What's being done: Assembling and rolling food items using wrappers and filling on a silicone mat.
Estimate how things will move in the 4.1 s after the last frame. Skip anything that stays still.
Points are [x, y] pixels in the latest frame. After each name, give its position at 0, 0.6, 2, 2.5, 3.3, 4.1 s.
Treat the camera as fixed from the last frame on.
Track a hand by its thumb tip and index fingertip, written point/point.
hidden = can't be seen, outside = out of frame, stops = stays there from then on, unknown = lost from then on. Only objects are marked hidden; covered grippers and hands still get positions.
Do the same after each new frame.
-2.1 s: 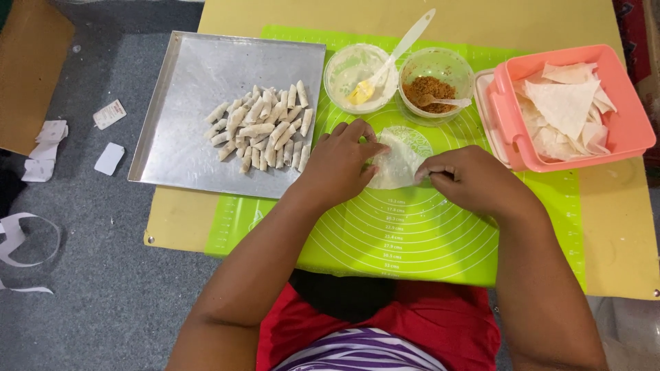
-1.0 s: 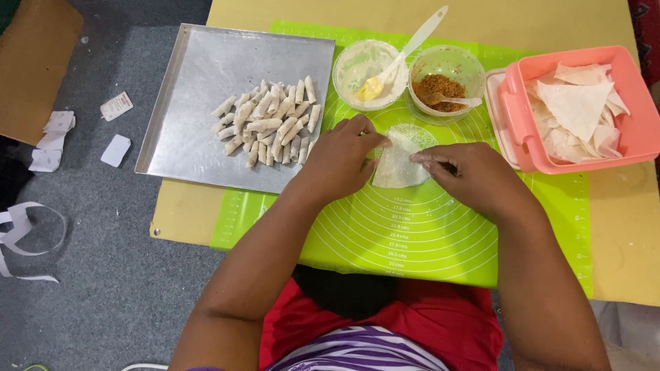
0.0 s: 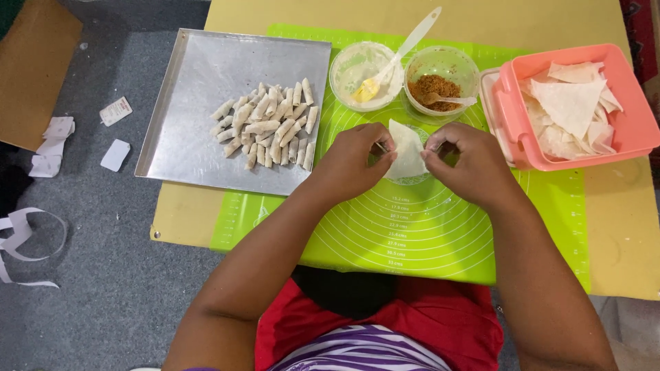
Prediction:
triangular white pastry wrapper: [405, 153] [405, 144] [396, 139] [406, 168] [393, 169] [393, 174]
clear plastic tub of white paste: [366, 76] [366, 76] [366, 76] [366, 76] [367, 78] [405, 112]
pastry brush with yellow bristles: [397, 56] [397, 56] [397, 56] [397, 56] [403, 66] [451, 120]
left hand: [390, 157]/[390, 151] [381, 124]/[384, 117] [383, 127]/[391, 117] [372, 123]/[372, 108] [342, 105]/[325, 80] [359, 125]/[364, 90]
right hand: [426, 157]/[428, 150] [438, 152]/[436, 124] [448, 132]/[427, 125] [439, 156]/[438, 143] [415, 171]/[407, 158] [471, 116]/[460, 102]

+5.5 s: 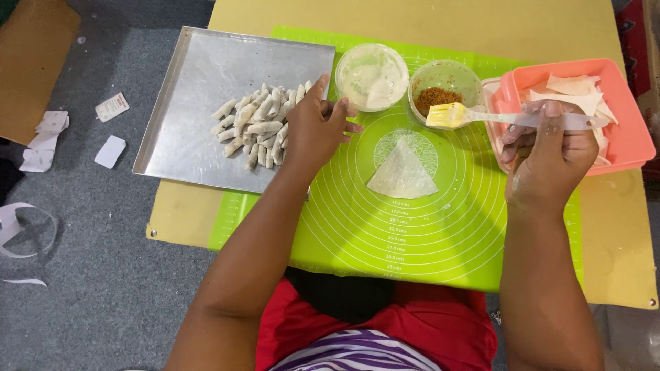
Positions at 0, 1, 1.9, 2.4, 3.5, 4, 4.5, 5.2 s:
pastry brush with yellow bristles: [505, 118] [477, 133] [463, 132] [462, 133] [488, 113] [454, 64] [404, 54] [404, 54]
left hand: [345, 102]/[323, 73] [385, 198]/[380, 169] [379, 183]/[381, 161] [378, 183]/[381, 160] [389, 172]/[380, 159] [374, 135]/[372, 120] [376, 141]/[376, 120] [427, 137]/[411, 126]
right hand: [554, 102]/[531, 114] [502, 108]/[487, 123] [492, 116]/[473, 122] [486, 118]/[469, 124] [537, 106]/[508, 110] [482, 51]/[459, 53] [472, 31]/[466, 28] [472, 112]/[480, 114]

